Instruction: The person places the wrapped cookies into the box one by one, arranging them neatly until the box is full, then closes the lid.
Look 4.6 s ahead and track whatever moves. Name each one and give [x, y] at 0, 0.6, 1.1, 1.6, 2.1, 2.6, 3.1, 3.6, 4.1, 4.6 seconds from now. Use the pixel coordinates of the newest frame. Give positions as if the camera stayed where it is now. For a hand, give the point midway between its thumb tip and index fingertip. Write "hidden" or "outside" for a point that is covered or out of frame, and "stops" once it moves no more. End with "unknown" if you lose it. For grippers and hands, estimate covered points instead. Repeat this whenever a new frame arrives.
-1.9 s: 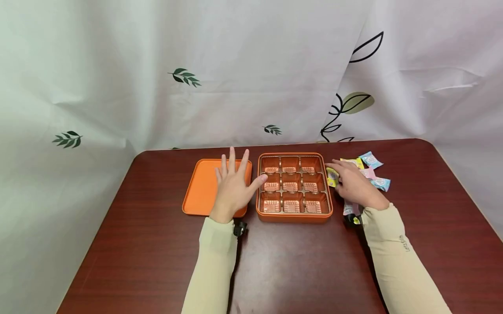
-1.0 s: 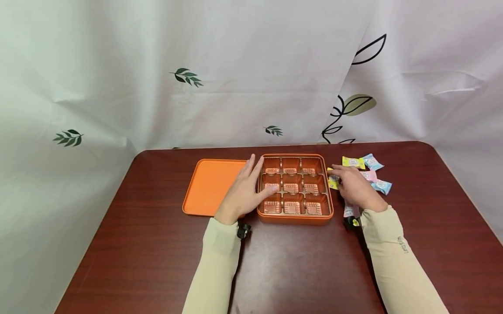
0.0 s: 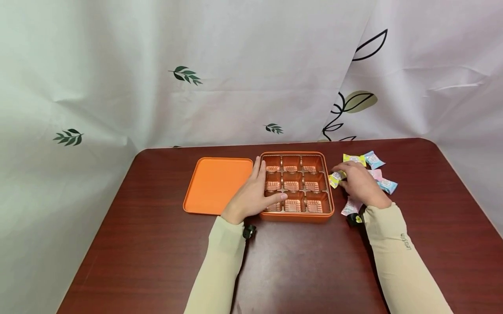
yellow wrapped cookie: [337, 178] [338, 175] [340, 169] [340, 162] [339, 159] [335, 158] [328, 159] [324, 160] [322, 162] [316, 164]
right hand: [337, 176] [337, 175] [340, 169] [340, 163] [339, 160] [335, 158] [328, 160] [324, 162] [324, 163] [319, 164]

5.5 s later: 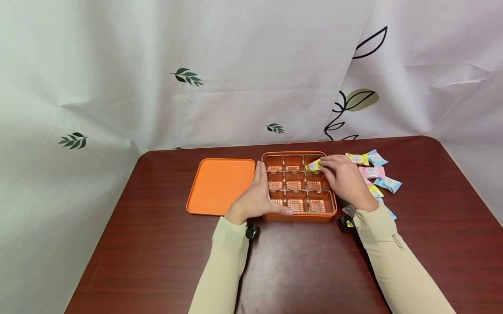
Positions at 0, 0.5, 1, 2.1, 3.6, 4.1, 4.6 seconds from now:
right hand: [319, 165] [322, 163] [327, 161] [353, 156] [356, 160] stops

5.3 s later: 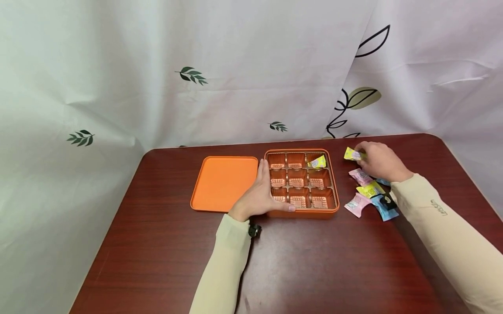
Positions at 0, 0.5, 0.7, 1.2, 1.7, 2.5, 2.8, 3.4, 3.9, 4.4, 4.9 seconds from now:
yellow wrapped cookie: [354, 155] [351, 154] [350, 154] [346, 153] [341, 153] [330, 155] [326, 154] [320, 154] [314, 155] [310, 156] [306, 156]
right hand: [357, 156] [353, 155] [352, 154] [347, 153] [342, 154] [330, 155] [327, 155] [321, 155] [314, 156] [309, 157] [305, 156]

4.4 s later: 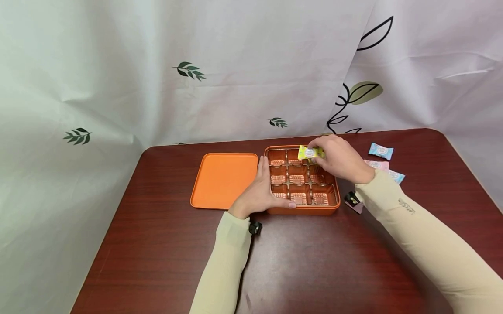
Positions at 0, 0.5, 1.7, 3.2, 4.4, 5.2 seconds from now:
yellow wrapped cookie: [310, 153] [307, 153] [297, 156] [292, 159] [297, 160] [298, 159]
right hand: [310, 153] [306, 153] [298, 156] [292, 160] [298, 157] [316, 153]

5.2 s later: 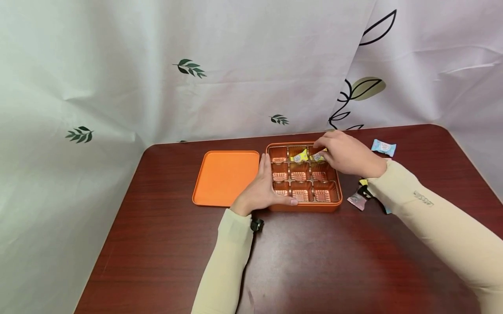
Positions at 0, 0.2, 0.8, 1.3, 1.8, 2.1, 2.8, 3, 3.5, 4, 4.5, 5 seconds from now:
yellow wrapped cookie: [365, 182] [365, 182] [365, 182] [365, 182] [365, 182] [365, 182] [373, 184] [376, 183] [373, 182] [371, 179] [370, 177] [367, 178]
right hand: [317, 150] [322, 149] [338, 158] [351, 168] [363, 175] [369, 181] [377, 182] [378, 183] [376, 183] [373, 180] stops

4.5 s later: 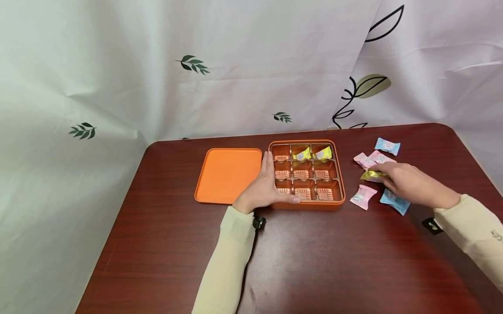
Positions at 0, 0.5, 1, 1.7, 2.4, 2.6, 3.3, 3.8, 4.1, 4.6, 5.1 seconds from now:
yellow wrapped cookie: [373, 176] [370, 177] [370, 176] [368, 169] [360, 162] [355, 160] [341, 158] [332, 156] [327, 155] [316, 154] [306, 152]
right hand: [376, 178] [374, 178] [372, 178] [372, 171] [364, 164] [359, 161] [344, 158] [335, 156] [330, 155] [318, 154] [308, 150]

